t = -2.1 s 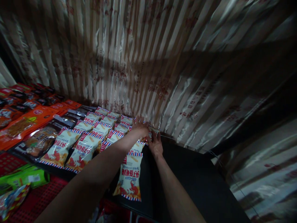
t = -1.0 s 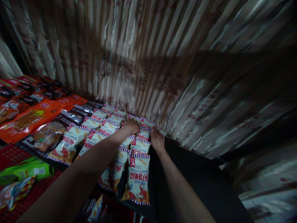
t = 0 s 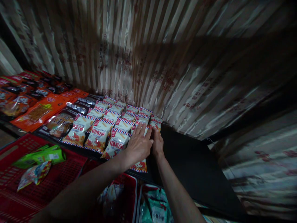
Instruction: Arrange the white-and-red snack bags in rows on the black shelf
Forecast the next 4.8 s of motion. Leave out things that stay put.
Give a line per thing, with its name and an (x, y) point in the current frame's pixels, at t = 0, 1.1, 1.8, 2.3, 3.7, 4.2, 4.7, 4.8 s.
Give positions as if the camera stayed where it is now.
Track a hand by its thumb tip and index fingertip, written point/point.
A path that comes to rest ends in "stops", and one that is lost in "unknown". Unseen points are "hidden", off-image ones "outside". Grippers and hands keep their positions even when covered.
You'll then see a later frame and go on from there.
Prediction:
white-and-red snack bag: (113, 194) (113, 194) (113, 194) (113, 194) (111, 192) (116, 204) outside outside
left hand: (151, 141)/(150, 129) (119, 160)/(119, 146) (116, 158)/(118, 145) (117, 157)/(118, 145) unknown
right hand: (157, 131)/(152, 127) (149, 151)/(153, 145) (133, 153)/(144, 145) (133, 153)/(143, 144) (113, 190)/(115, 186) unknown

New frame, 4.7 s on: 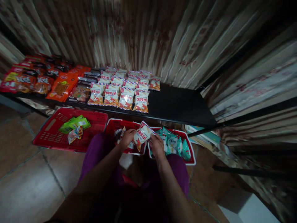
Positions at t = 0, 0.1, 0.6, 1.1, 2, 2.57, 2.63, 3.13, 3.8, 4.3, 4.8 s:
white-and-red snack bag: (142, 136) (143, 137) (148, 144) (147, 150) (142, 144) (146, 143) (147, 143) (144, 142) (144, 147) (147, 146) (151, 143)
left hand: (136, 131)/(137, 133) (138, 132)/(139, 135) (141, 140)/(142, 142) (145, 134)/(144, 137) (136, 127)/(137, 130) (143, 132)/(143, 135) (144, 134)/(144, 136) (140, 134)/(140, 136) (139, 136)/(139, 138) (140, 139)/(141, 139) (143, 148)/(143, 146)
right hand: (151, 134)/(151, 134) (152, 134)/(153, 134) (157, 133)/(157, 133) (155, 135)/(154, 135) (144, 151)/(146, 136) (146, 147)/(149, 139) (146, 147)/(149, 139) (143, 148)/(147, 137) (157, 136)/(155, 135) (158, 134)/(159, 134) (161, 132)/(163, 133)

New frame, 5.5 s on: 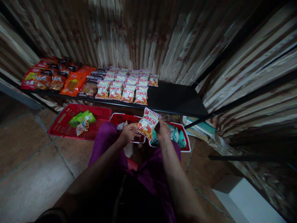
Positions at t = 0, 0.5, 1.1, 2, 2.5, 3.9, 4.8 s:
white-and-red snack bag: (148, 123) (147, 121) (146, 120) (141, 120) (147, 125) (149, 128) (142, 122)
left hand: (140, 126)/(141, 125) (140, 124)/(140, 123) (137, 126)/(137, 118) (138, 126)/(136, 120) (141, 131)/(141, 126) (146, 128)/(148, 126) (141, 126)/(141, 124)
right hand: (159, 117)/(158, 119) (155, 118)/(152, 120) (149, 120)/(150, 119) (154, 121)/(153, 118) (155, 121)/(154, 121) (155, 122)/(154, 120) (148, 128)/(150, 124)

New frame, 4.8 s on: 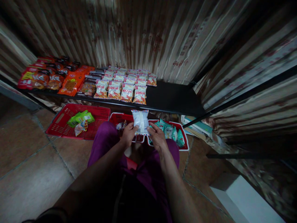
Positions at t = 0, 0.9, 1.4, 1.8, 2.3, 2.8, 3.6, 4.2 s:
white-and-red snack bag: (141, 122) (139, 121) (142, 120) (141, 123) (149, 123) (148, 123) (149, 124) (152, 121)
left hand: (140, 125)/(140, 124) (140, 124)/(138, 122) (139, 125)/(140, 121) (139, 132)/(146, 126) (138, 128)/(138, 131) (143, 134)/(142, 135) (143, 119)/(143, 120) (149, 114)/(148, 117)
right hand: (147, 128)/(149, 123) (146, 131)/(145, 121) (148, 127)/(145, 123) (147, 129)/(144, 129) (151, 127)/(149, 127) (148, 128)/(147, 127) (150, 130)/(150, 127) (156, 121)/(153, 118)

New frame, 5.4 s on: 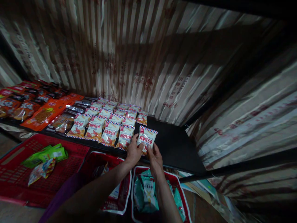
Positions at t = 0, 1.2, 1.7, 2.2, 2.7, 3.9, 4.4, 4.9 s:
white-and-red snack bag: (146, 140) (144, 120) stops
left hand: (142, 143)/(139, 135) (146, 123)/(144, 118) (145, 124)/(142, 120) (144, 126)/(142, 121) (144, 127)/(141, 121) (145, 129)/(144, 122) (144, 129)/(143, 122) (143, 129)/(141, 121)
right hand: (149, 145)/(151, 140) (147, 124)/(150, 120) unknown

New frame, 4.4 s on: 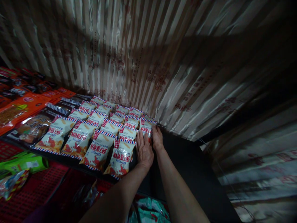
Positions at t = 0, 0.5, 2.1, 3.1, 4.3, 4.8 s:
left hand: (147, 144)/(146, 133) (145, 143)/(144, 132) (102, 149)/(101, 135) (101, 148)/(96, 131) (105, 144)/(104, 131) (106, 144)/(105, 132)
right hand: (154, 126)/(153, 124) (153, 133)/(150, 131) (119, 122)/(120, 120) (118, 123)/(123, 120) (116, 110)/(116, 115) (119, 112)/(117, 112)

